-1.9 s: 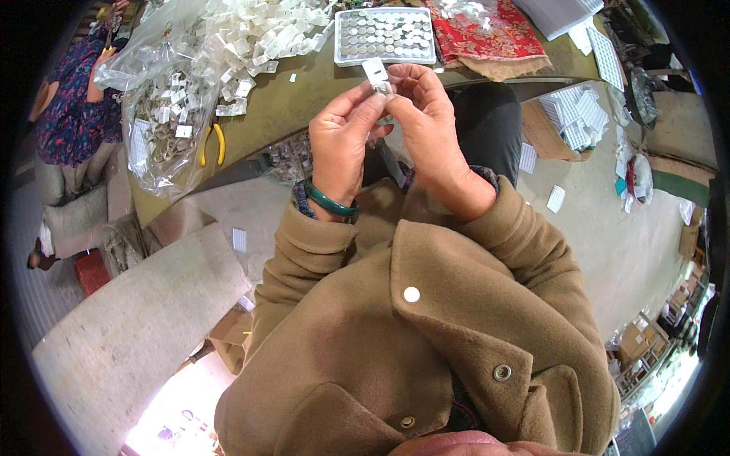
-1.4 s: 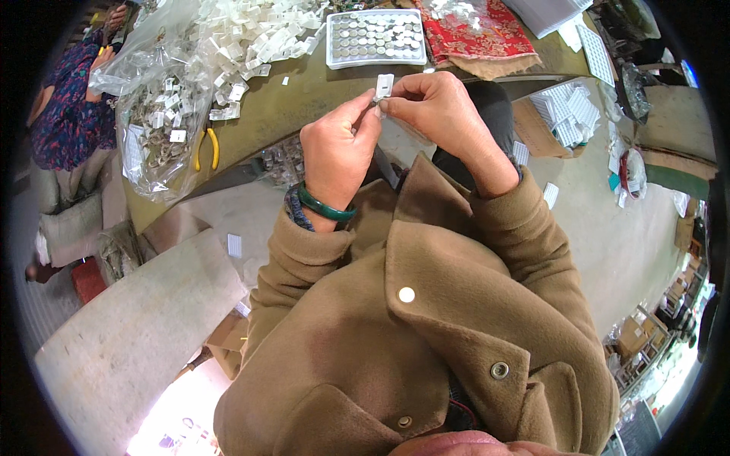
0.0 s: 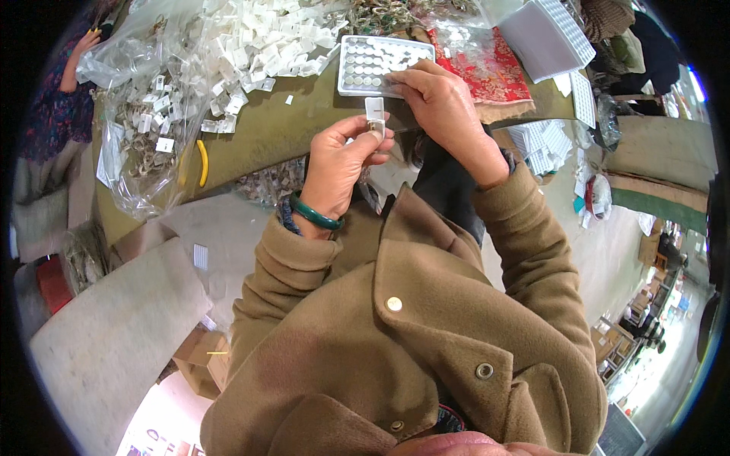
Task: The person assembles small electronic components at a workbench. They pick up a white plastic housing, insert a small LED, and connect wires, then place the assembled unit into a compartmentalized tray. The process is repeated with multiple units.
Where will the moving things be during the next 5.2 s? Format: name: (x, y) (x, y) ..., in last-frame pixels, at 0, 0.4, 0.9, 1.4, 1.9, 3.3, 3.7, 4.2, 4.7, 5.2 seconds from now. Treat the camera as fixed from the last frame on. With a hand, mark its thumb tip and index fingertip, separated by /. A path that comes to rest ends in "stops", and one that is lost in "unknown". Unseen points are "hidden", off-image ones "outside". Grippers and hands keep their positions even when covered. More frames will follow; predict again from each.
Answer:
white plastic battery housing with LED string: (375, 116) (371, 107) (371, 110) (364, 106) (376, 103) (397, 160) (392, 161) (396, 181) (425, 149) (420, 137)
left hand: (378, 130)/(385, 118) (374, 122)/(382, 115) (369, 130)/(374, 119) (362, 114)/(370, 118) (374, 121)/(381, 115) (371, 154)/(392, 151) (366, 149)/(385, 149) (384, 154)/(396, 167) (423, 149)/(431, 146) (411, 130)/(429, 134)
right hand: (403, 85)/(396, 77) (402, 85)/(407, 76) (386, 127)/(386, 118) (394, 85)/(393, 77) (397, 113)/(398, 103) (414, 155)/(394, 158) (410, 177)/(391, 153) (414, 181)/(411, 160) (492, 100)/(491, 93) (458, 90)/(473, 80)

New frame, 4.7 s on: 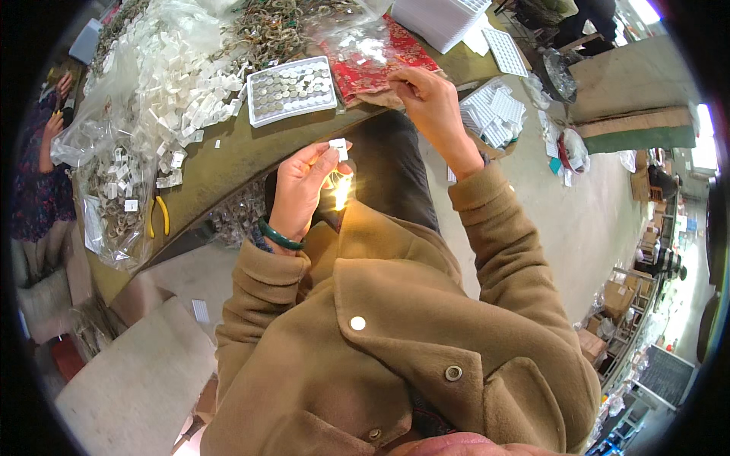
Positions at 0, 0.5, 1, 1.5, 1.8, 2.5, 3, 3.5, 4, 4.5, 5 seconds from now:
white plastic battery housing with LED string: (338, 150) (334, 141) (338, 142) (322, 144) (321, 151) (308, 149) hidden hidden hidden hidden hidden
coiled LED wire with green circuit board: hidden hidden hidden hidden hidden hidden hidden hidden (260, 40) (254, 125) (282, 112)
left hand: (333, 151)/(345, 146) (321, 138)/(344, 137) (324, 141)/(345, 138) (305, 144)/(322, 150) (311, 149)/(323, 157) (305, 148)/(314, 153) (125, 167)/(124, 151) (232, 140)/(236, 128) (222, 110)/(224, 87) (243, 121)/(245, 126) (277, 130)/(278, 127)
right hand: (394, 84)/(392, 78) (366, 87)/(377, 73) (384, 70)/(381, 68) (337, 133)/(336, 130) (336, 144)/(333, 138) (323, 147)/(316, 139) (307, 67)/(308, 65) (259, 33)/(258, 27) (268, 35)/(257, 32) (260, 107)/(244, 96) (285, 119)/(288, 113)

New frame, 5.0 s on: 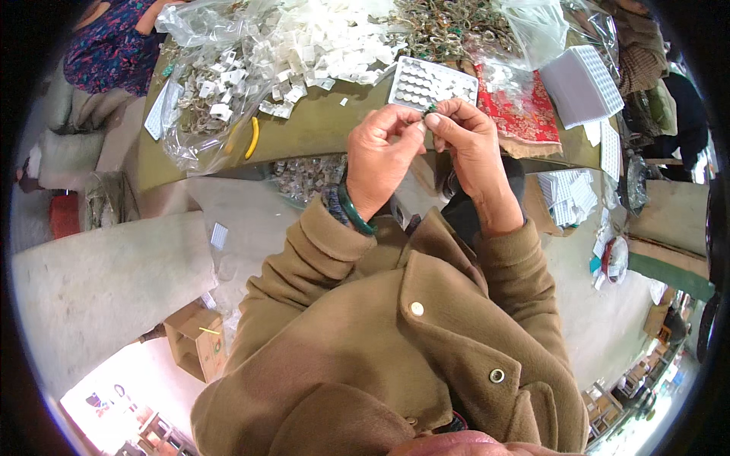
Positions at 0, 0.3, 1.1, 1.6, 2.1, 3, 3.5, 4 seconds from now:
coiled LED wire with green circuit board: (430, 111) (434, 121) (419, 126) (407, 131) (410, 138) (414, 157) (432, 171) (423, 165)
white hinged plastic battery housing: hidden hidden (316, 108) (402, 118) (394, 120) (401, 133) (393, 137) (404, 135)
left hand: (419, 124)/(421, 122) (422, 132)/(424, 128) (321, 106)/(312, 98) (393, 141)/(397, 125) (386, 138)/(393, 118) (395, 138)/(398, 132) (373, 138)/(388, 132) (398, 145)/(409, 141)
right hand: (430, 118)/(434, 114) (436, 127)/(440, 123) (420, 135)/(424, 134) (407, 137)/(411, 134) (414, 143)/(410, 141) (418, 156)/(413, 140) (430, 156)/(434, 148) (469, 140)/(463, 139)

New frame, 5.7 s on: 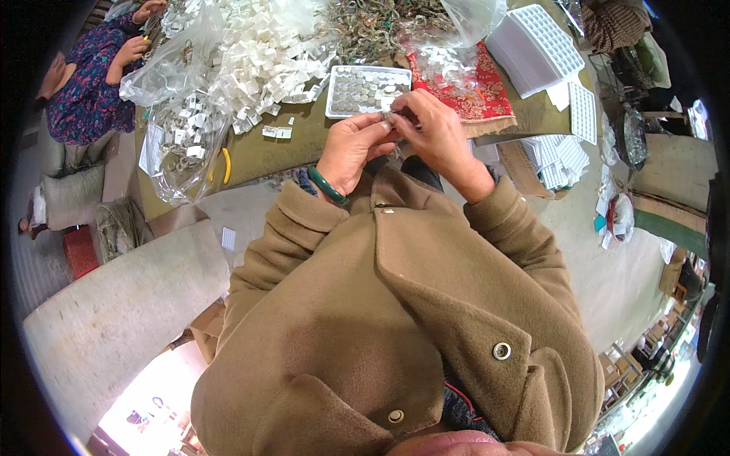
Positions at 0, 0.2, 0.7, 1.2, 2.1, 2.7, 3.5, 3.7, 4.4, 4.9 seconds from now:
coiled LED wire with green circuit board: (389, 142) (389, 147) (380, 137) (378, 137) (375, 153) (374, 164) (387, 171) (396, 166) (387, 167) (405, 150)
white hinged plastic battery housing: (388, 111) (387, 113) (368, 106) (364, 101) (361, 112) (367, 129) (381, 146) (391, 142) (403, 133) (420, 101)
left hand: (385, 124)/(393, 118) (385, 130)/(391, 119) (361, 115)/(369, 112) (360, 113)/(369, 109) (351, 129)/(361, 117) (348, 132)/(362, 133) (370, 135)/(382, 146) (385, 139)/(399, 143) (397, 128)/(412, 137) (407, 98)/(423, 102)
right hand: (399, 116)/(402, 106) (400, 123)/(400, 115) (402, 90)/(398, 80) (393, 92)/(390, 84) (363, 118)/(371, 108) (367, 116)/(349, 115) (386, 154)/(382, 132) (435, 120)/(432, 104) (453, 98)/(453, 93) (456, 92)/(452, 90)

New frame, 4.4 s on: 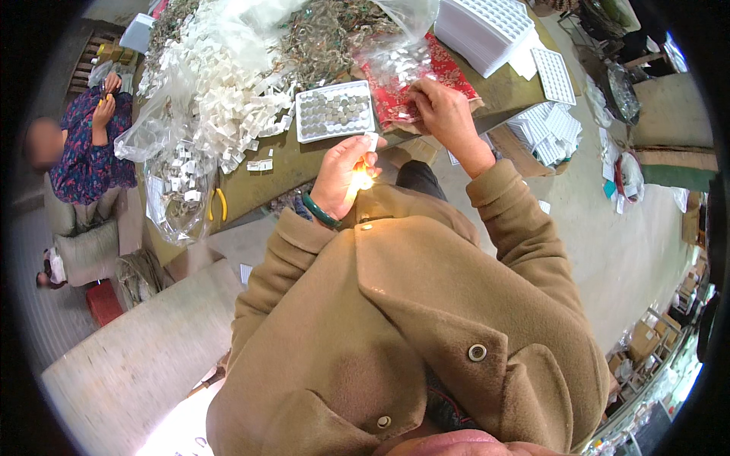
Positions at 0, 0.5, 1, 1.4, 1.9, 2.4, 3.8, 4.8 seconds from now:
coiled LED wire with green circuit board: (363, 178) (374, 157) (373, 166) (360, 169) (350, 175) (338, 167) hidden hidden
white hinged plastic battery housing: (371, 141) (377, 108) (375, 116) (360, 120) (349, 128) (334, 123) hidden hidden
tangled LED wire with green circuit board: hidden hidden hidden hidden hidden hidden (299, 50) (265, 106)
left hand: (364, 138)/(381, 144) (364, 107)/(381, 107) (357, 112)/(376, 118) (343, 118)/(360, 123) (337, 126)/(346, 129) (331, 124)/(337, 120) (268, 82)/(272, 69) (261, 111)/(263, 107)
right hand: (415, 97)/(414, 91) (409, 89)/(405, 89) (389, 111)/(387, 108) (374, 118)/(374, 112) (358, 123)/(357, 120) (335, 71)/(337, 72) (300, 30)/(295, 30) (269, 90)/(271, 86)

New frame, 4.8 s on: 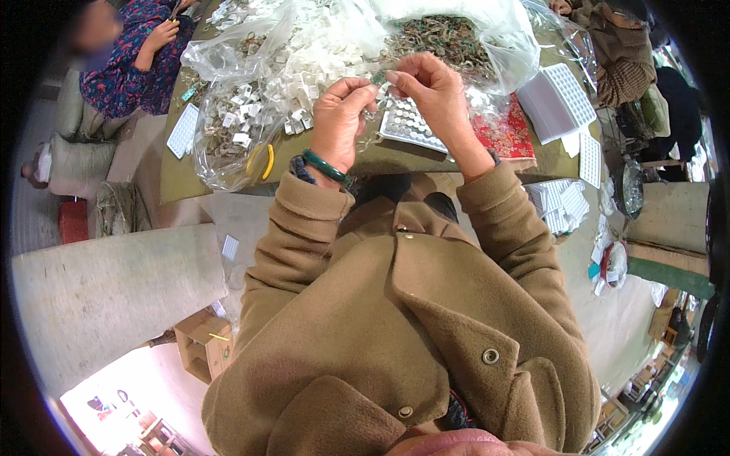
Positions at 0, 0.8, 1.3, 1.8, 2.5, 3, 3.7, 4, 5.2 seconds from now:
tangled LED wire with green circuit board: (378, 87) (385, 88) (371, 111) (371, 109) (373, 117) (373, 120) (383, 118) (387, 117) (415, 105)
left hand: (372, 89)/(373, 87) (351, 95)/(354, 89) (361, 106)/(367, 95) (365, 108)/(369, 110) (355, 111)/(362, 116) (357, 111)/(363, 117) (377, 129)/(375, 117) (382, 134)/(379, 120) (354, 119)/(354, 113)
right hand: (391, 75)/(391, 72) (399, 69)/(402, 70) (391, 76)/(390, 76) (384, 88)/(386, 87) (388, 97)/(389, 96) (381, 107)/(384, 107) (388, 112)/(389, 113) (393, 116)/(392, 115) (420, 99)/(422, 96)

